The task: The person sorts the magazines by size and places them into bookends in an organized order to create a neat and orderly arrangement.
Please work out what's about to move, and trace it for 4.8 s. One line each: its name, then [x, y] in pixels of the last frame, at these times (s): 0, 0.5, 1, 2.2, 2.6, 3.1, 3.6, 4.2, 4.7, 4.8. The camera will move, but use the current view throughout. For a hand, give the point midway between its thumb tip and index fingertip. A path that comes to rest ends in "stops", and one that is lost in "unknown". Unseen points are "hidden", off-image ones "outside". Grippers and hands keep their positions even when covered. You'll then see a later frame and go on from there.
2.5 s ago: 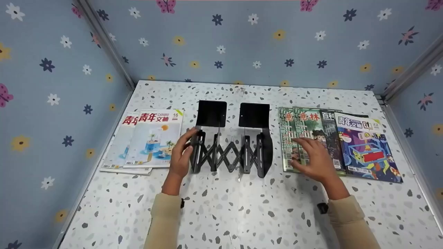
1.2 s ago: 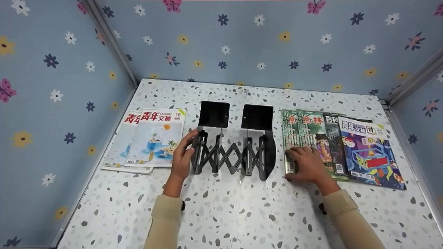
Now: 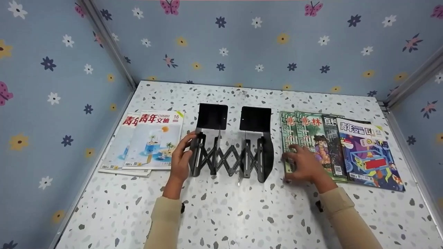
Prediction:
green magazine with light blue back cover: [289, 140] [288, 140] [290, 138] [290, 135] [290, 134] [295, 134] [305, 135] [308, 130] [303, 117] [304, 114]
right hand: [278, 164] [278, 160] [279, 151] [280, 143] [281, 140] [287, 136] [298, 132] [304, 128] [305, 122] [305, 120]

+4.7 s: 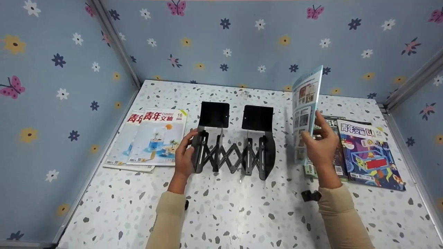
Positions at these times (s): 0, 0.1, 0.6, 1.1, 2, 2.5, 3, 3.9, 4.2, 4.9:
green magazine with light blue back cover: [305, 114] [306, 111] [301, 95] [292, 81] [239, 90] [232, 102] [224, 113] [224, 121] [224, 121] [217, 126]
right hand: [307, 119] [307, 117] [302, 109] [291, 104] [240, 111] [229, 116] [219, 131] [217, 149] [219, 149] [221, 146]

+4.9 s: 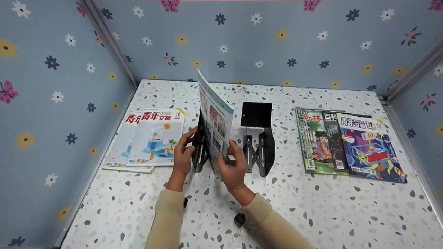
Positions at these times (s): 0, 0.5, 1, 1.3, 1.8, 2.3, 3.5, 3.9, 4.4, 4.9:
green magazine with light blue back cover: [215, 124] [217, 126] [225, 126] [227, 128] [225, 128] [229, 130] [230, 133] stops
right hand: [219, 145] [220, 142] [219, 144] [220, 144] [219, 147] [221, 150] [223, 155] [226, 155] [247, 154] [267, 147]

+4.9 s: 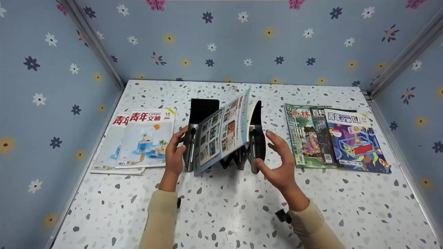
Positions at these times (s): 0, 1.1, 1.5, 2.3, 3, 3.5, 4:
right hand: [258, 144] [282, 140] [285, 142] [286, 141] [287, 137] [290, 132] [294, 128]

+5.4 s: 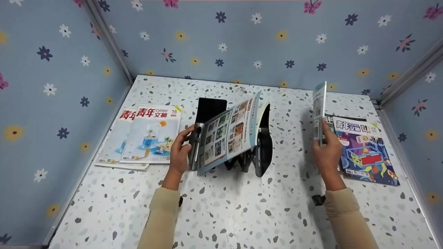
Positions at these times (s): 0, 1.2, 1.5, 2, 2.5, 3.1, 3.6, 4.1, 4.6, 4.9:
green magazine with light blue back cover: [320, 121] [309, 88] [307, 81] [283, 77] [276, 82] [252, 94] [236, 105] [225, 109] [235, 119] [236, 119]
right hand: [314, 126] [316, 118] [315, 116] [290, 115] [273, 113] [250, 115] [232, 124] [222, 133] [226, 140] [227, 143]

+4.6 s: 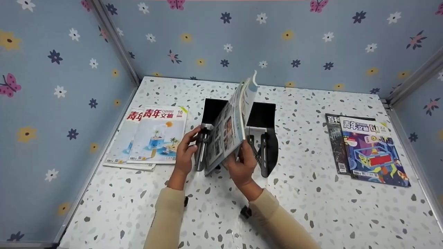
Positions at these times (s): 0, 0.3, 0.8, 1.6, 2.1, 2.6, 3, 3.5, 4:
green magazine with light blue back cover: [240, 120] [241, 120] [241, 122] [238, 131] [234, 129] [234, 127] [253, 125] [259, 125] [261, 126]
right hand: [232, 141] [233, 144] [232, 145] [230, 152] [224, 156] [221, 155] [226, 153] [226, 153] [230, 152]

